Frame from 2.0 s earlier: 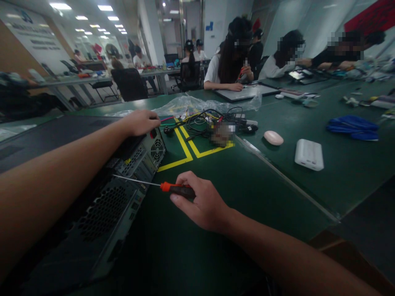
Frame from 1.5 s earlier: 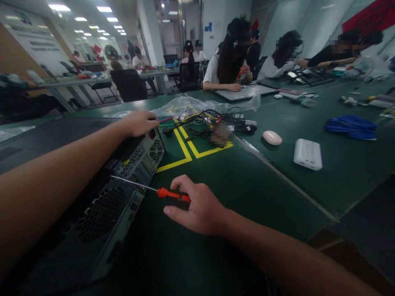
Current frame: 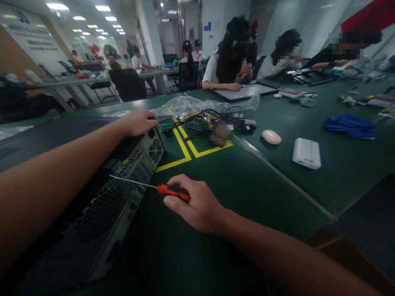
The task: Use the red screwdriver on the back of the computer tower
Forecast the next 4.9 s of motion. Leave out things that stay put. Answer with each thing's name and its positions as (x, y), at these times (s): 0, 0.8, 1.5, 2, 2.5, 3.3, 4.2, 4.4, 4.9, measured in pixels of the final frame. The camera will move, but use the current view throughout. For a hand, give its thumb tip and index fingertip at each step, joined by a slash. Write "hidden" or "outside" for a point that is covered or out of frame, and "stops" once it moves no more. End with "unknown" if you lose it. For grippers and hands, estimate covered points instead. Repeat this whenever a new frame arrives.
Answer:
right hand: (163, 199)/(167, 190) (168, 198)/(173, 191) (165, 193)/(170, 190) (171, 197)/(175, 189) (170, 196)/(175, 189) (167, 193)/(173, 196) (170, 199)/(174, 190) (169, 199)/(174, 191) (167, 190)/(171, 193)

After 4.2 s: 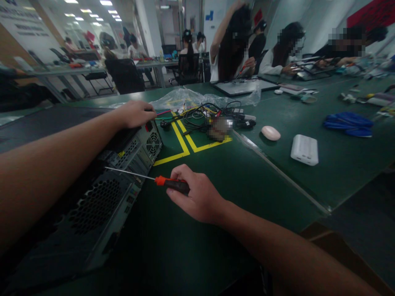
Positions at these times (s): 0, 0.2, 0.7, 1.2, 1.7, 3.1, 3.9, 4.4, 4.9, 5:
right hand: (167, 192)/(172, 184) (167, 192)/(172, 184) (165, 183)/(168, 186) (167, 191)/(171, 184) (166, 191)/(171, 184) (161, 199)/(167, 186) (164, 196)/(169, 188) (164, 196)/(169, 188) (165, 186)/(167, 191) (164, 185)/(165, 192)

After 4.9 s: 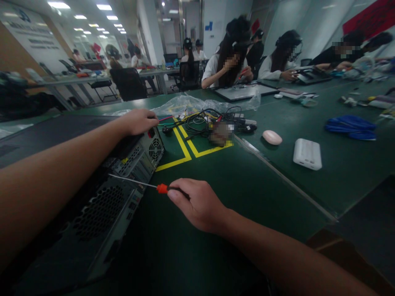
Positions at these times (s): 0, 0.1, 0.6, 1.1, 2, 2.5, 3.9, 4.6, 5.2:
right hand: (166, 192)/(169, 198) (166, 192)/(167, 199) (168, 203)/(172, 194) (167, 198)/(172, 191) (162, 206)/(168, 193) (167, 202)/(171, 192) (169, 200)/(172, 192) (165, 193)/(170, 195) (169, 201)/(172, 191)

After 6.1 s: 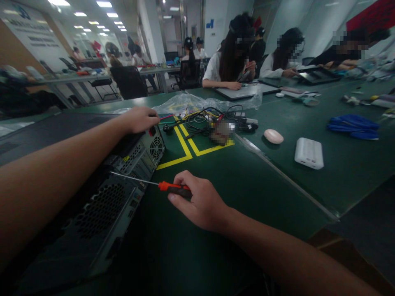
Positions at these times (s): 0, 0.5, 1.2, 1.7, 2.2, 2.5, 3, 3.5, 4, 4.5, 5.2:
right hand: (169, 197)/(175, 191) (167, 192)/(169, 192) (170, 196)/(173, 188) (170, 196)/(174, 188) (170, 196)/(174, 189) (171, 194)/(175, 188) (170, 189)/(172, 188) (172, 193)/(175, 185) (172, 193)/(175, 185) (169, 190)/(173, 188) (172, 196)/(176, 189)

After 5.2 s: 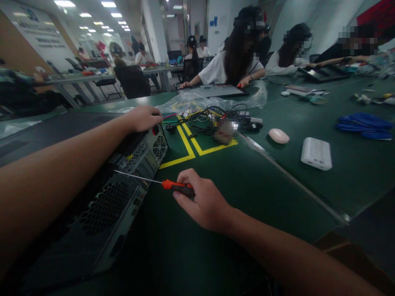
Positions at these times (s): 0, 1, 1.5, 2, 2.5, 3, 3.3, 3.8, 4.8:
right hand: (175, 196)/(178, 189) (172, 193)/(177, 188) (171, 199)/(176, 187) (173, 196)/(178, 188) (173, 195)/(178, 188) (173, 190)/(176, 190) (171, 188)/(172, 192) (172, 197)/(179, 184) (171, 192)/(177, 188)

